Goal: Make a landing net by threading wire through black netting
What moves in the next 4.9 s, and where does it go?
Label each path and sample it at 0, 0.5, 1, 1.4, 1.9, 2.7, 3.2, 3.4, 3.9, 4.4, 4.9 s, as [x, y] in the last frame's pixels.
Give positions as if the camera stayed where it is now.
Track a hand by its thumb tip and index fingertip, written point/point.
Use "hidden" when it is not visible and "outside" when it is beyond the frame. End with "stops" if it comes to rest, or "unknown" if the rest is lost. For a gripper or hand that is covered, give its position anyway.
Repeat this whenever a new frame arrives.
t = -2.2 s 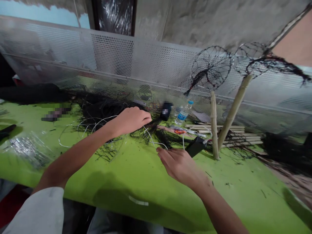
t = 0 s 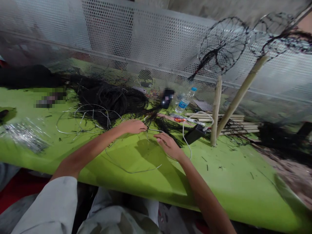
bent silver wire hoop: [146, 135] [148, 137] [153, 134] [150, 135] [147, 134] [142, 142] [143, 145] [144, 144] [142, 79] [148, 69] [157, 91]
left hand: [144, 134]/[145, 130] [145, 133]/[145, 132] [151, 132]/[146, 134] [149, 136]/[147, 132] [145, 137]/[144, 134] [144, 136]/[145, 138] [145, 140]/[146, 140] [147, 142]/[148, 136] [130, 115]/[126, 108] [135, 97]/[134, 107] [132, 108]/[133, 121]
right hand: [156, 141]/[153, 140] [155, 161]/[158, 162] [159, 151]/[165, 150] [155, 147]/[157, 144] [151, 144]/[152, 145] [146, 141]/[150, 144] [146, 143]/[148, 144] [146, 144]/[148, 146] [166, 130]/[165, 137] [159, 133]/[160, 140] [168, 118]/[164, 129]

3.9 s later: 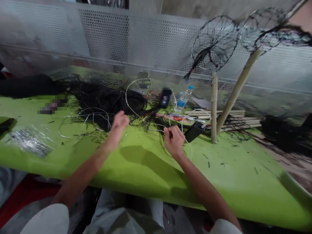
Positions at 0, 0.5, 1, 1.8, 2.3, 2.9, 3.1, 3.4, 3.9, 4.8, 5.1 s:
bent silver wire hoop: [136, 81] [143, 72] [153, 92] [136, 100] [134, 105] [152, 104] [154, 100] [145, 101] [139, 117] stops
bent silver wire hoop: [94, 109] [94, 109] [94, 109] [94, 109] [94, 109] [94, 109] [94, 109] [94, 109] [98, 112] [138, 75] [145, 64]
left hand: [128, 116]/[124, 109] [132, 98]/[132, 108] [130, 109]/[132, 122] [130, 119]/[134, 122] [126, 111]/[113, 98] [153, 96]/[138, 106] [152, 98]/[149, 97] [113, 110]/[113, 107] [114, 112]/[114, 109] [115, 70]/[121, 73] [116, 84]/[124, 85]
right hand: [164, 129]/[164, 136] [158, 132]/[159, 138] [166, 117]/[163, 128] [140, 128]/[136, 137] [138, 132]/[137, 135] [133, 135]/[132, 135] [138, 132]/[136, 133] [150, 136]/[150, 142] [154, 142]/[153, 155] [146, 97]/[149, 97] [172, 89]/[170, 101]

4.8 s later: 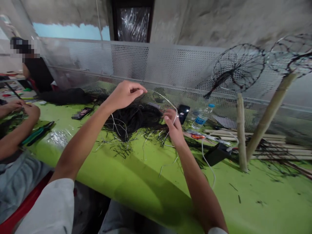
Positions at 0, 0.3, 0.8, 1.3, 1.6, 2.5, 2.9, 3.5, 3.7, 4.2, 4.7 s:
bent silver wire hoop: [161, 96] [173, 88] [175, 96] [151, 101] [151, 100] [156, 105] [138, 95] [135, 106] [154, 96] [168, 108] [164, 129]
bent silver wire hoop: hidden [119, 121] [119, 121] [115, 121] [118, 119] [120, 106] [95, 103] [137, 106] [154, 96] [167, 107] [163, 129]
left hand: [142, 91]/[146, 93] [143, 104]/[149, 104] [143, 107]/[147, 111] [120, 120]/[120, 117] [121, 118]/[120, 116] [109, 104]/[110, 103] [74, 104]/[76, 103] [123, 99]/[124, 96] [139, 106]/[137, 101] [151, 125]/[153, 135] [154, 149]/[152, 149]
right hand: [166, 115]/[168, 114] [194, 110]/[191, 121] [200, 110]/[201, 122] [177, 111]/[177, 123] [178, 111]/[178, 122] [182, 110]/[180, 123] [165, 103]/[164, 116] [144, 128]/[151, 138] [167, 130]/[169, 144] [173, 136]/[172, 149] [155, 154]/[155, 161]

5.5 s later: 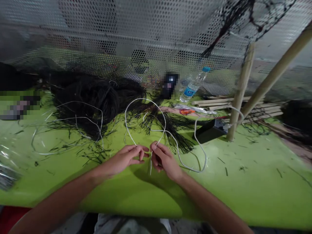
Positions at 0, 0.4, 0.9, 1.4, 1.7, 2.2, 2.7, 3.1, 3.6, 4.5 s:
bent silver wire hoop: [145, 99] [148, 102] [156, 104] [155, 104] [153, 110] [145, 116] [143, 117] [144, 116] [142, 121] [141, 126]
bent silver wire hoop: [145, 99] [148, 102] [156, 104] [155, 104] [153, 110] [145, 116] [143, 117] [144, 116] [142, 121] [141, 126]
left hand: [143, 145]/[140, 159] [146, 154]/[141, 169] [144, 152]/[133, 166] [140, 147]/[129, 162] [147, 151]/[143, 156] [133, 138]/[129, 135] [126, 141]/[130, 136] [127, 149]/[134, 141] [128, 149]/[133, 140] [130, 133]/[131, 128]
right hand: [150, 145]/[152, 153] [152, 151]/[154, 152] [171, 107]/[177, 119] [173, 111]/[177, 123] [164, 114]/[161, 118] [156, 122]/[154, 123] [153, 120]/[155, 122] [151, 121]/[153, 122] [153, 126]/[151, 127] [153, 129]/[151, 130]

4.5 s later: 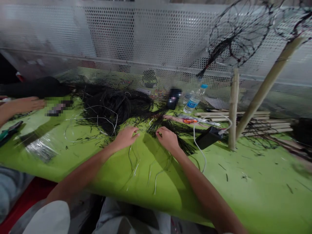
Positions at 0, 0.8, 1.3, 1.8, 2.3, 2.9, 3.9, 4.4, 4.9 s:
bent silver wire hoop: [148, 129] [162, 100] [160, 96] [158, 99] [150, 96] [154, 95] [139, 78] [138, 118] [138, 118]
bent silver wire hoop: [148, 129] [162, 102] [160, 98] [157, 105] [148, 108] [154, 102] [142, 109] [138, 118] [138, 118]
tangled silver wire hoops: [94, 114] [94, 114] [94, 114] [94, 114] [94, 114] [94, 114] [94, 114] [99, 111] [105, 105]
left hand: [138, 133]/[139, 129] [145, 104]/[144, 112] [147, 101]/[148, 107] [148, 104]/[151, 109] [135, 106]/[142, 109] [141, 105]/[146, 111] unknown
right hand: [158, 133]/[156, 134] [176, 107]/[172, 110] [174, 105]/[171, 107] [161, 110]/[160, 113] [159, 110]/[157, 111] [167, 106]/[164, 108] [155, 90]/[152, 92] [112, 124]/[116, 123] [121, 109]/[123, 109]

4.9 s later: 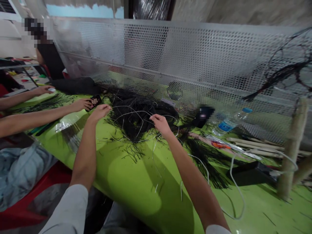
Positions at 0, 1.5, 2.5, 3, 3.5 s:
tangled silver wire hoops: [131, 110] [141, 90] [138, 91] [133, 99] [137, 101]
left hand: [113, 107]/[112, 107] [132, 107]/[134, 108] [114, 85]/[117, 84] [106, 75]/[111, 79] unknown
right hand: [147, 117]/[148, 118] [154, 105]/[154, 106] [152, 107]/[153, 107] [160, 110]/[157, 110] [151, 108]/[150, 112]

